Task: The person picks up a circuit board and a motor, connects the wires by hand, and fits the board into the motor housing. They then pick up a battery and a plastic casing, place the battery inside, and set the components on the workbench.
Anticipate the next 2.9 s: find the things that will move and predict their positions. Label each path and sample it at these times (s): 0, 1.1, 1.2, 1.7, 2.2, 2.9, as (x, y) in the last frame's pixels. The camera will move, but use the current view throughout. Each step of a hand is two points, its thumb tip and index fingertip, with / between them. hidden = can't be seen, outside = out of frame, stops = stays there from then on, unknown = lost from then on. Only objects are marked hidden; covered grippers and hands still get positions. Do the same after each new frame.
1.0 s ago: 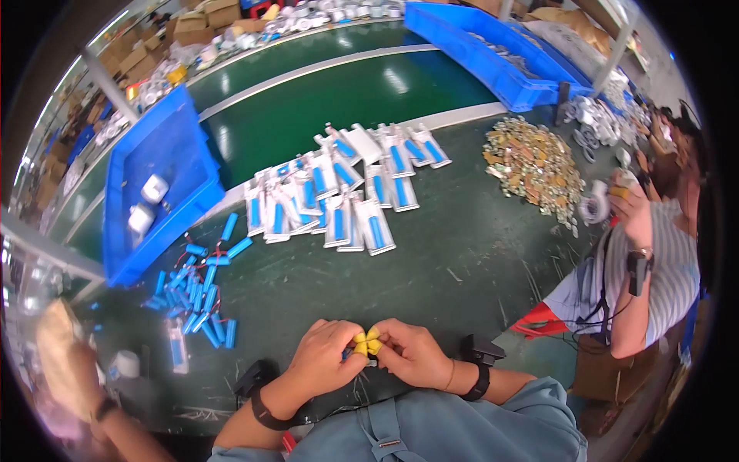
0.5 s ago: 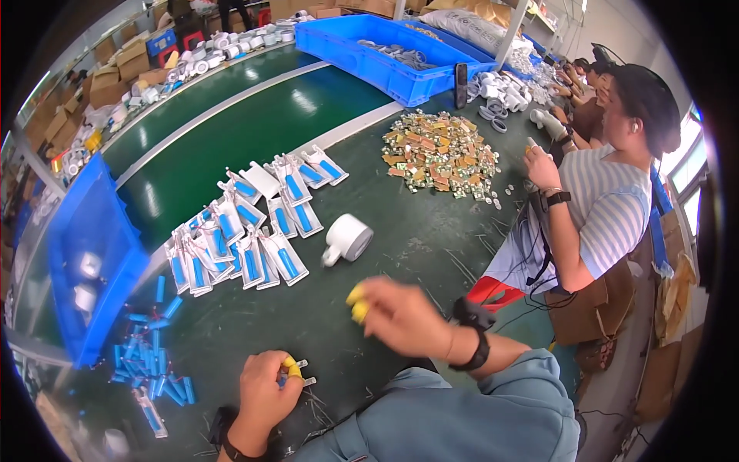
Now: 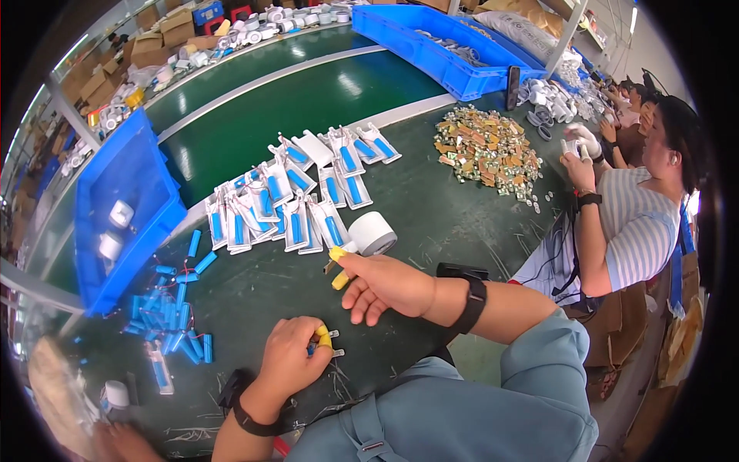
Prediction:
white motor housing with grey rim: (371, 234) (360, 276) (359, 279) (355, 281) (352, 284) (339, 290)
small circuit board: hidden (340, 330) (339, 332) (340, 335) (334, 341) (326, 346)
right hand: (338, 261)/(336, 284) (349, 336)/(340, 340) (350, 339)/(340, 340) (352, 339)/(341, 338) (348, 346)/(334, 345) (341, 345)/(333, 353)

